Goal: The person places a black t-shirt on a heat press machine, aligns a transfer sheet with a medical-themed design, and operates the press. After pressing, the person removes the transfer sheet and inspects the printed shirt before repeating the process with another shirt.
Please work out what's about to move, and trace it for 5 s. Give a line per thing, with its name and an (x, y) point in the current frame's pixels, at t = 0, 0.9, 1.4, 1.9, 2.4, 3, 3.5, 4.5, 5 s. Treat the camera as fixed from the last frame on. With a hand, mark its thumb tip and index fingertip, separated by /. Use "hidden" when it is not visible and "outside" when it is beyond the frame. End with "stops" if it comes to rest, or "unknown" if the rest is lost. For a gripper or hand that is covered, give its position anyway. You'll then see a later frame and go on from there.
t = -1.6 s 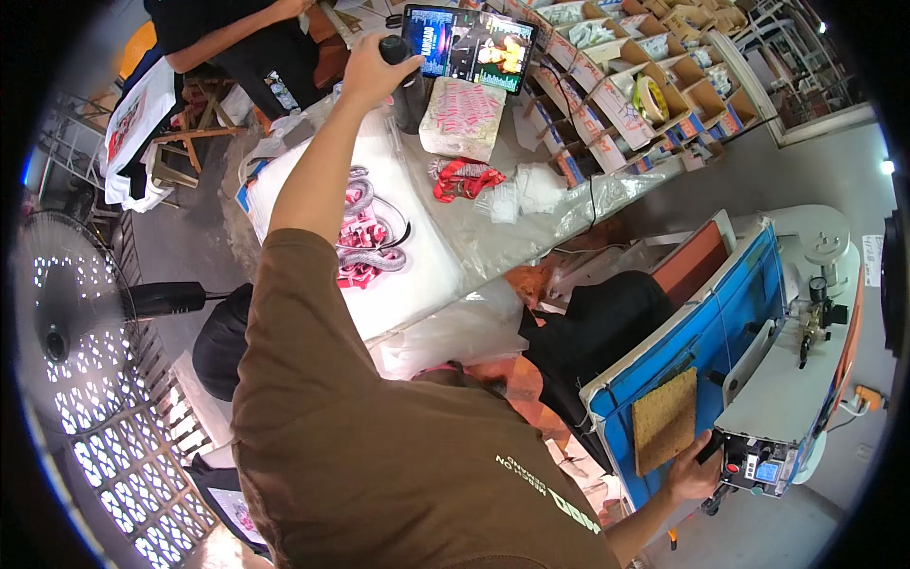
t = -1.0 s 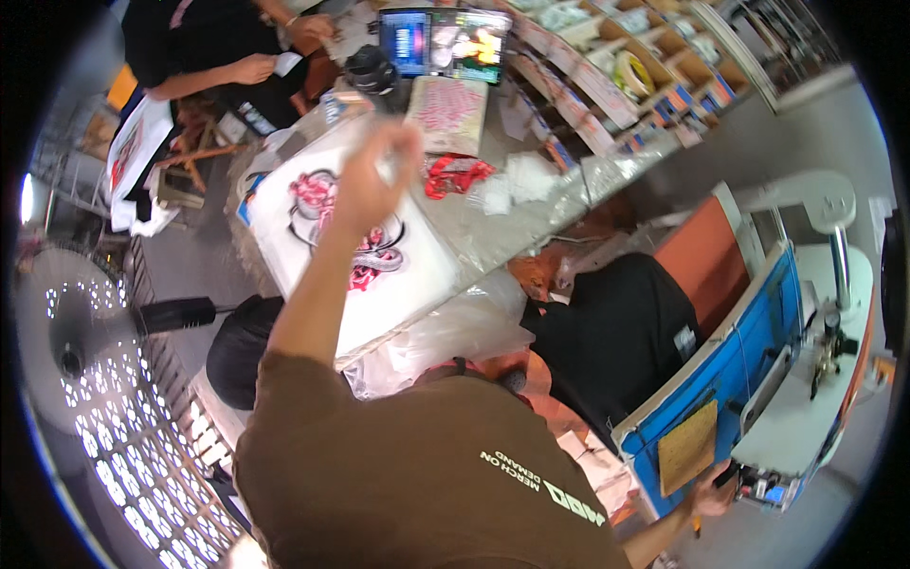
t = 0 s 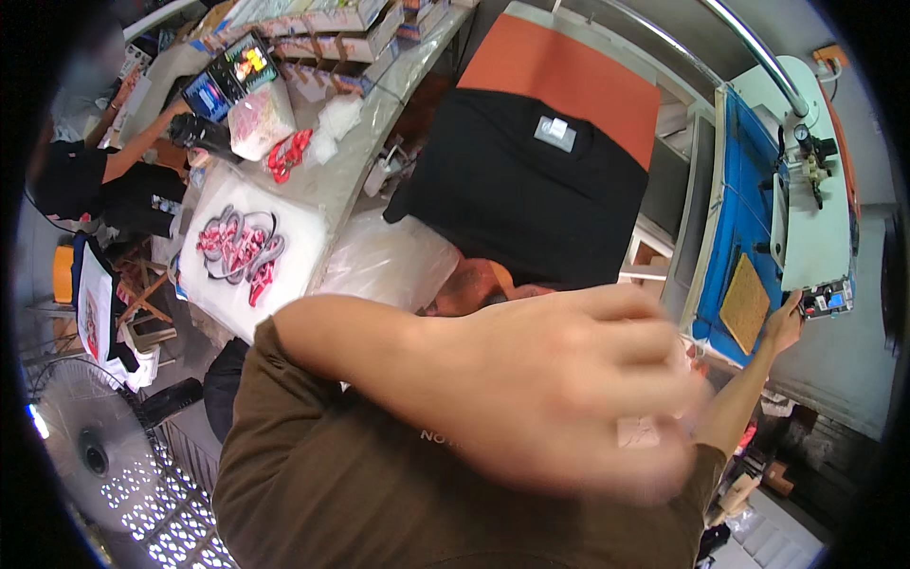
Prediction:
black t-shirt: (523, 188) (523, 188) (523, 188) (523, 188) (523, 188) (526, 181) (532, 179) (523, 177) (540, 151)
blue and white heat press head: (782, 228) (776, 227) (761, 239) (767, 241) (776, 218) stops
small orange rubber pad: hidden (554, 92) (580, 83) (759, 306) (743, 286) (756, 289) stops
left hand: (632, 450)/(648, 434) (533, 88)/(530, 86) (562, 67)/(564, 63) (746, 231)/(741, 226) (434, 155)/(436, 153) (442, 88)/(439, 89) (519, 117)/(530, 114) (459, 81)/(454, 56) (448, 38)/(442, 32)
right hand: (796, 291)/(791, 302) (791, 296)/(786, 308) (785, 286)/(783, 297) (794, 304)/(790, 303) (744, 304)/(751, 307) (646, 184)/(653, 182) (577, 168)/(583, 150) (634, 164)/(653, 149) (681, 148)/(685, 150)

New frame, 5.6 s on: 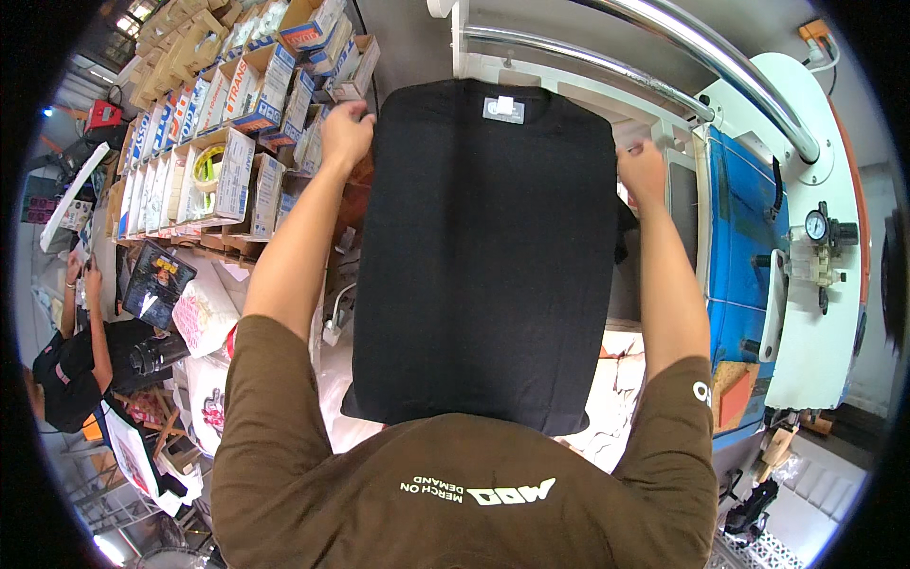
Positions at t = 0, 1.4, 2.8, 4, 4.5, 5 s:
black t-shirt: (483, 256) (481, 256) (489, 256) (482, 260) (482, 272) (483, 289)
left hand: (371, 110)/(359, 101) (385, 145)/(381, 137) (388, 153)/(406, 159) (366, 180)/(363, 175) (340, 320)/(341, 322) (425, 214)/(432, 201)
right hand: (618, 149)/(628, 152) (558, 150)/(580, 142) (610, 187)/(594, 186) (625, 217)/(628, 219) (603, 383)/(588, 377) (546, 444)/(541, 449)

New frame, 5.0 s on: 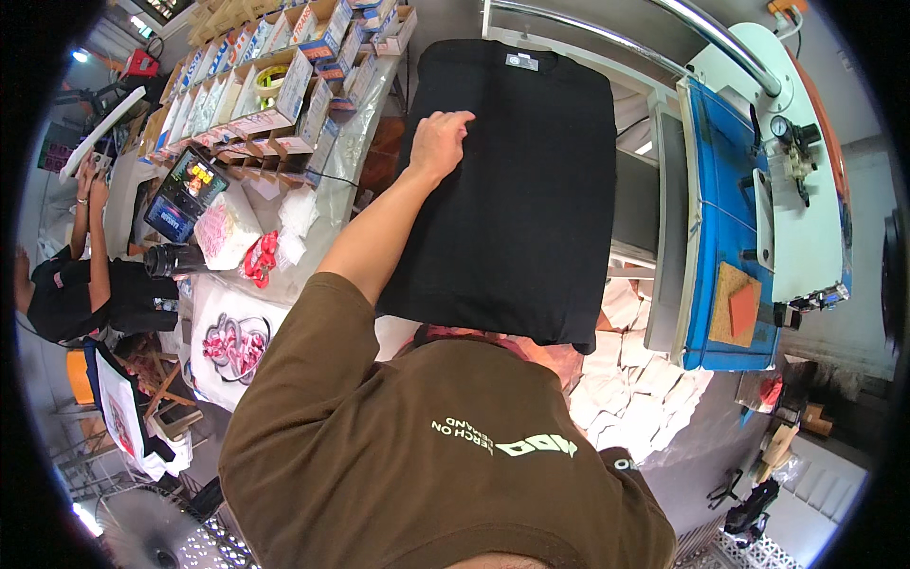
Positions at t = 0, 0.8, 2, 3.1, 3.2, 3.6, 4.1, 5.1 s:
black t-shirt: (505, 196) (492, 200) (503, 218) (495, 189) (493, 191) (503, 189) stops
left hand: (459, 128)/(466, 116) (352, 265)/(360, 263) (353, 259)/(360, 257) (386, 88)/(397, 93) (388, 92)/(398, 96) (402, 89)/(380, 91) (516, 84)/(519, 75) (396, 246)/(393, 248)
right hand: (553, 396)/(547, 402) (624, 308)/(613, 300) (615, 313)/(609, 310) (637, 154)/(638, 156) (634, 155)/(640, 161) (628, 141)/(648, 140) (524, 88)/(529, 78) (611, 257)/(615, 264)

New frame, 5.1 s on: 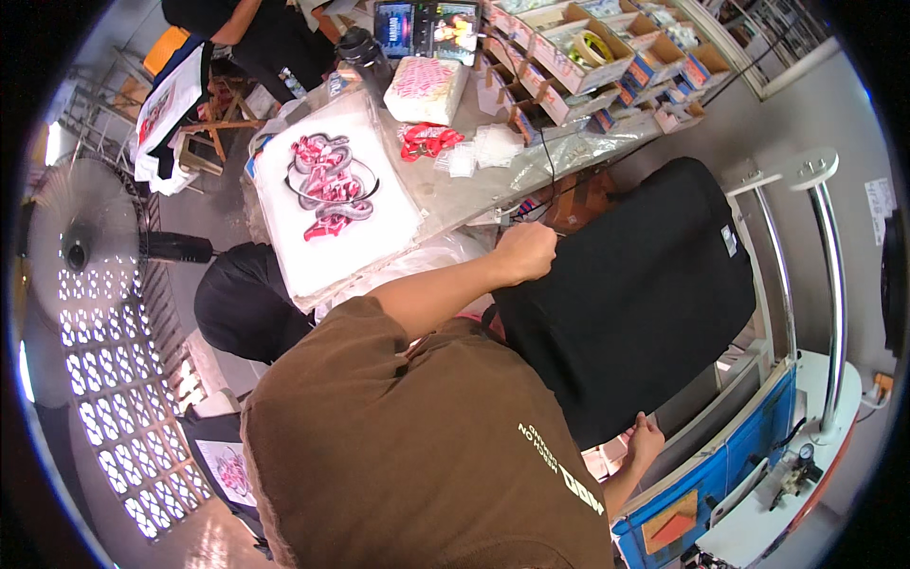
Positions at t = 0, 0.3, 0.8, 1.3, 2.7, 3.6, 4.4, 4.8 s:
small pink transfer sheet: hidden hidden hidden hidden (612, 361) (698, 316) (704, 317) (709, 313)
left hand: (544, 258)/(539, 255) (559, 260)/(548, 254) (533, 222)/(528, 219) (428, 68)/(429, 54) (606, 352)/(605, 348) (723, 280)/(732, 283) (684, 307)/(700, 292) (682, 315)/(699, 298)
right hand: (641, 412)/(636, 417) (647, 410)/(638, 420) (649, 409)/(665, 415) (579, 395)/(585, 381) (616, 375)/(619, 373) (709, 336)/(715, 337) (694, 341)/(713, 341) (686, 333)/(707, 332)

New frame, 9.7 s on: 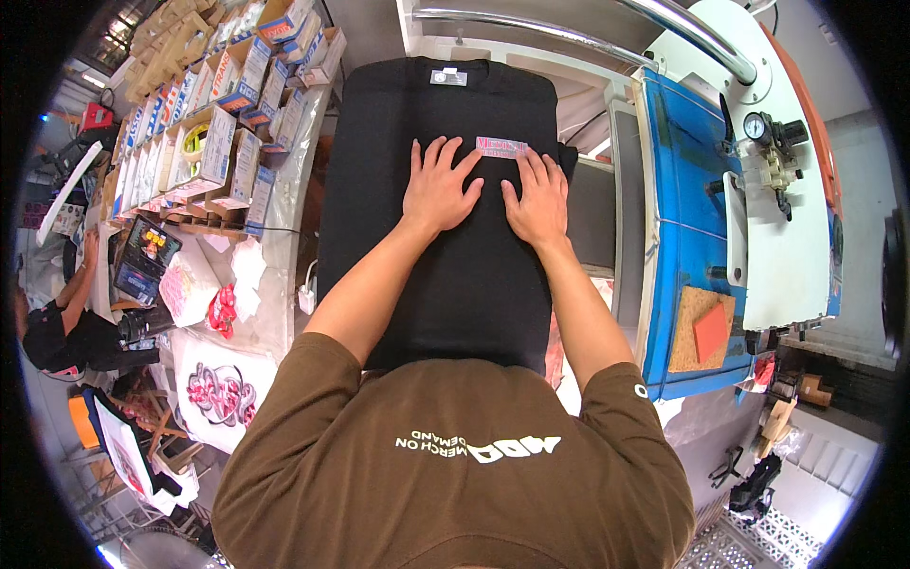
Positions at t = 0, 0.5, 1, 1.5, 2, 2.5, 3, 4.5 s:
blue and white heat press head: (731, 225) (731, 225) (731, 225) (728, 230) (727, 234) (724, 236) (669, 241) (498, 218)
right hand: (508, 184)/(524, 155) (510, 176)/(526, 154) (724, 335)/(728, 329) (741, 324)/(757, 326) (732, 321)/(757, 327) (732, 324)/(753, 330) (667, 342)/(701, 340) (482, 339)/(510, 290)

